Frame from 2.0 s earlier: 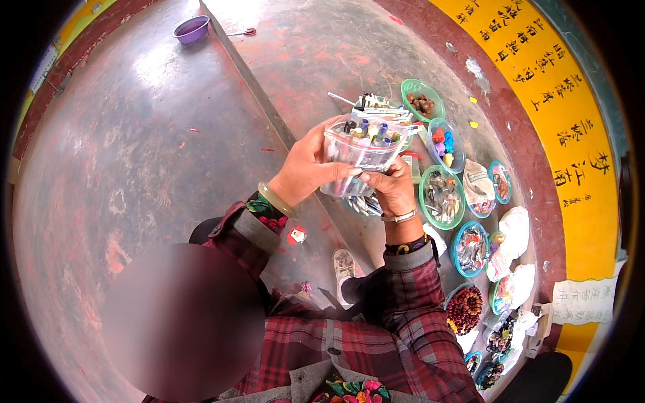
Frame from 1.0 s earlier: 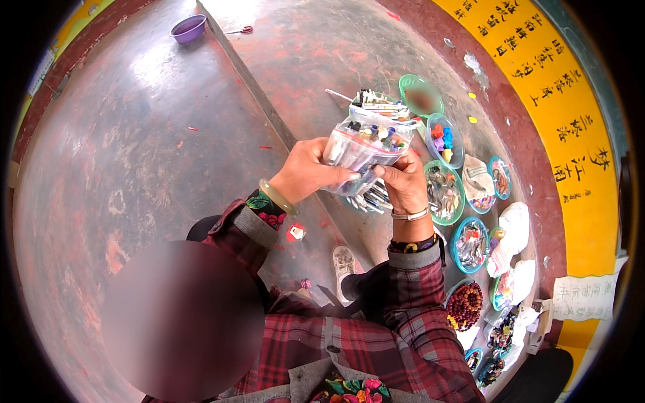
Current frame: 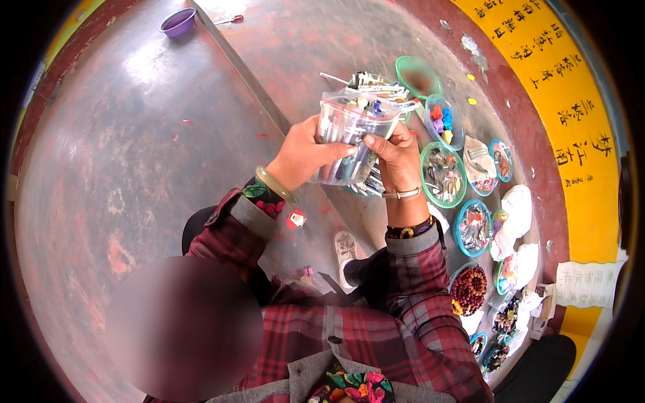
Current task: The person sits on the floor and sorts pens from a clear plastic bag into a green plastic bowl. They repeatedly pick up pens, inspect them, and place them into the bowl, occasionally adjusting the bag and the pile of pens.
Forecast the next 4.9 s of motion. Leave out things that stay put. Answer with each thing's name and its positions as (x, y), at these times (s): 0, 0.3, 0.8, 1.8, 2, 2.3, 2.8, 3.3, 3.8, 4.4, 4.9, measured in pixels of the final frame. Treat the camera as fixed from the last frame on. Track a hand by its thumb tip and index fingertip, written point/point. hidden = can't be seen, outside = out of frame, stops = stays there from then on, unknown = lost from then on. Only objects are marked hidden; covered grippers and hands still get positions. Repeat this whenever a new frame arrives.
clear zip bag of pens: (352, 137) (333, 117) (327, 107) (371, 152) (378, 160) (378, 162) (370, 165) (370, 169) (366, 183) (365, 186) (364, 176)
blue and clear ballpoint pen: hidden hidden hidden (481, 135) (478, 140) (460, 139) (448, 139) (441, 140) (434, 146) (430, 149) (436, 142)
left hand: (350, 146)/(352, 124) (331, 127)/(333, 106) (321, 117)/(322, 96) (365, 163)/(368, 140) (373, 170)/(377, 147) (373, 172)/(376, 151) (371, 172)/(373, 152) (368, 177)/(370, 157) (364, 190)/(365, 173) (363, 191)/(364, 176) (364, 184)/(370, 165)
right hand: (365, 139)/(370, 115) (391, 132)/(387, 121) (366, 173)/(367, 170) (508, 139)/(501, 122) (508, 143)/(513, 123) (487, 132)/(505, 117) (470, 126)/(486, 105) (458, 128)/(474, 103) (451, 132)/(464, 106) (444, 133)/(455, 111) (454, 124)/(466, 107)

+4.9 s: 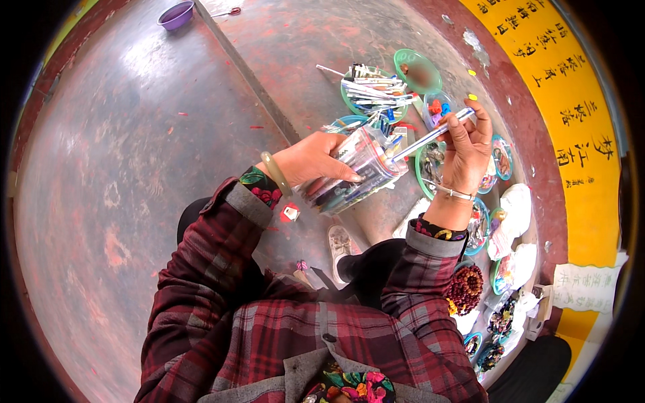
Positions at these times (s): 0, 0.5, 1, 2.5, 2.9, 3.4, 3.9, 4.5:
clear zip bag of pens: (355, 170) (355, 169) (351, 168) (348, 152) stops
left hand: (354, 178)/(361, 158) (355, 182)/(361, 158) (360, 177)/(364, 149) (359, 152)/(363, 131) (355, 154)/(359, 136) stops
right hand: (450, 117)/(464, 100) (438, 113)/(450, 98) (438, 113)/(450, 97) (381, 126)/(387, 121) (379, 130)/(384, 125) (383, 128)/(385, 126) (388, 131)/(390, 127) (382, 135)/(377, 128)

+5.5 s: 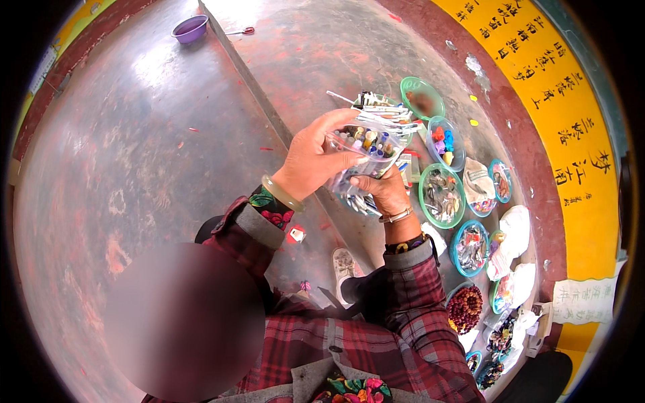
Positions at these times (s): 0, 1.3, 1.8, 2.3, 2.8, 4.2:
clear zip bag of pens: (361, 158) (369, 155) (344, 130) (342, 132) (343, 133) (357, 188)
slim white pen: hidden hidden hidden hidden (379, 174) (413, 156)
left hand: (359, 155)/(355, 115) (365, 170)/(371, 156) (344, 141)/(348, 128) (340, 145)/(342, 133) (341, 145)/(343, 133) (354, 198)/(364, 184)
right hand: (350, 185)/(355, 150) (377, 163)/(374, 147) (400, 157)/(397, 153) (375, 180)/(376, 176) (391, 173)/(391, 171) (436, 176)/(433, 161)

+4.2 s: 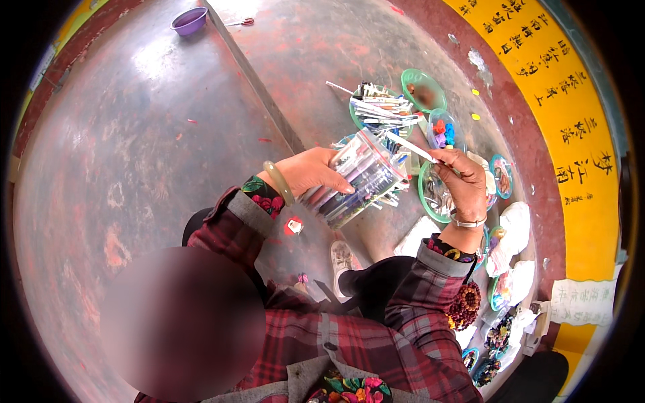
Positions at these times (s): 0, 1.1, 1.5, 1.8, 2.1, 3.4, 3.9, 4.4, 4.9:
clear zip bag of pens: (354, 178) (353, 204) (356, 201) (357, 200) (356, 192) (360, 172) (358, 171) (357, 150) (339, 127)
slim white pen: (412, 147) (393, 183) (366, 192) (359, 192) hidden hidden hidden hidden hidden
left hand: (351, 189)/(361, 175) (352, 214)/(351, 204) (355, 212)/(354, 201) (357, 207)/(356, 198) (357, 200)/(361, 191) (361, 176)/(368, 166) (362, 176)/(370, 163) (357, 157)/(362, 143) (338, 134)/(341, 118)
right hand: (436, 168)/(432, 153) (433, 180)/(425, 173) (414, 183)/(401, 179) (406, 184)/(390, 176) (414, 161)/(413, 142) (389, 158)/(393, 143) (388, 149)/(389, 137) (409, 136)/(413, 120) (367, 181)/(368, 180)

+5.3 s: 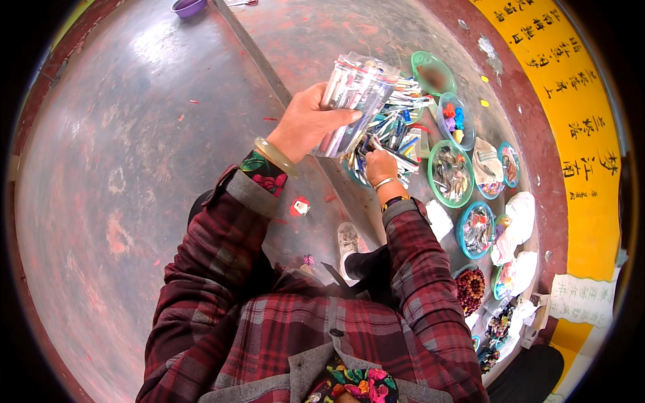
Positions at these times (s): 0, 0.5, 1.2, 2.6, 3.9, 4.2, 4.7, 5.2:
clear zip bag of pens: (353, 106) (353, 106) (365, 126) (373, 165) (373, 162) stops
white marker pen: hidden hidden (445, 137) (422, 148) (401, 151) (386, 154) hidden hidden
left hand: (355, 112)/(357, 97) (357, 114)/(358, 98) (363, 134)/(370, 118) (376, 173)/(380, 158) (376, 164)/(381, 152) (376, 160)/(379, 151) (378, 162)/(379, 153) (379, 164)/(381, 152)
right hand: (370, 159)/(371, 160) (390, 153)/(388, 153) (479, 127)/(474, 120) (466, 124)/(464, 119) (440, 124)/(438, 122) (421, 126)/(421, 123) (432, 125)/(436, 128) (420, 125)/(427, 134)

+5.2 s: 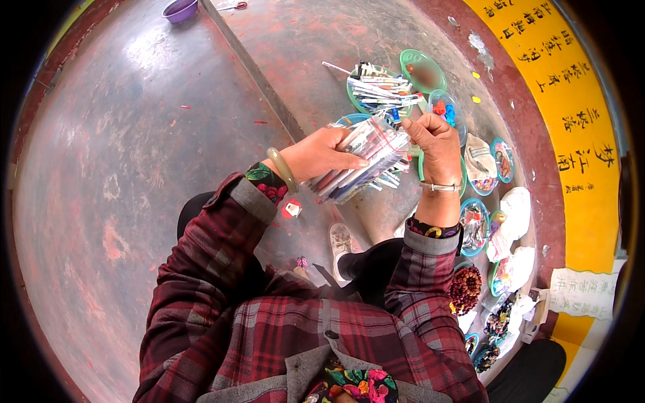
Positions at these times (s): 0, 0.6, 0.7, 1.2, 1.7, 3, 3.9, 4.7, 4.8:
clear zip bag of pens: (359, 159) (356, 152) (354, 152) (352, 116) (364, 114) (360, 140) (363, 147) (333, 99) (334, 100)
left hand: (363, 164)/(366, 152) (361, 147)/(368, 142) (360, 146)/(369, 141) (339, 115)/(350, 99) (355, 140)/(355, 93) (365, 153)/(372, 135) (363, 160)/(370, 143) (332, 109)/(340, 94) (332, 110)/(339, 95)
right hand: (404, 123)/(412, 132) (380, 130)/(393, 124) (376, 132)/(390, 124) (354, 151)/(350, 118) (358, 148)/(358, 123) (380, 132)/(386, 103) (379, 138)/(387, 107) (376, 160)/(376, 162) (376, 161)/(377, 160)

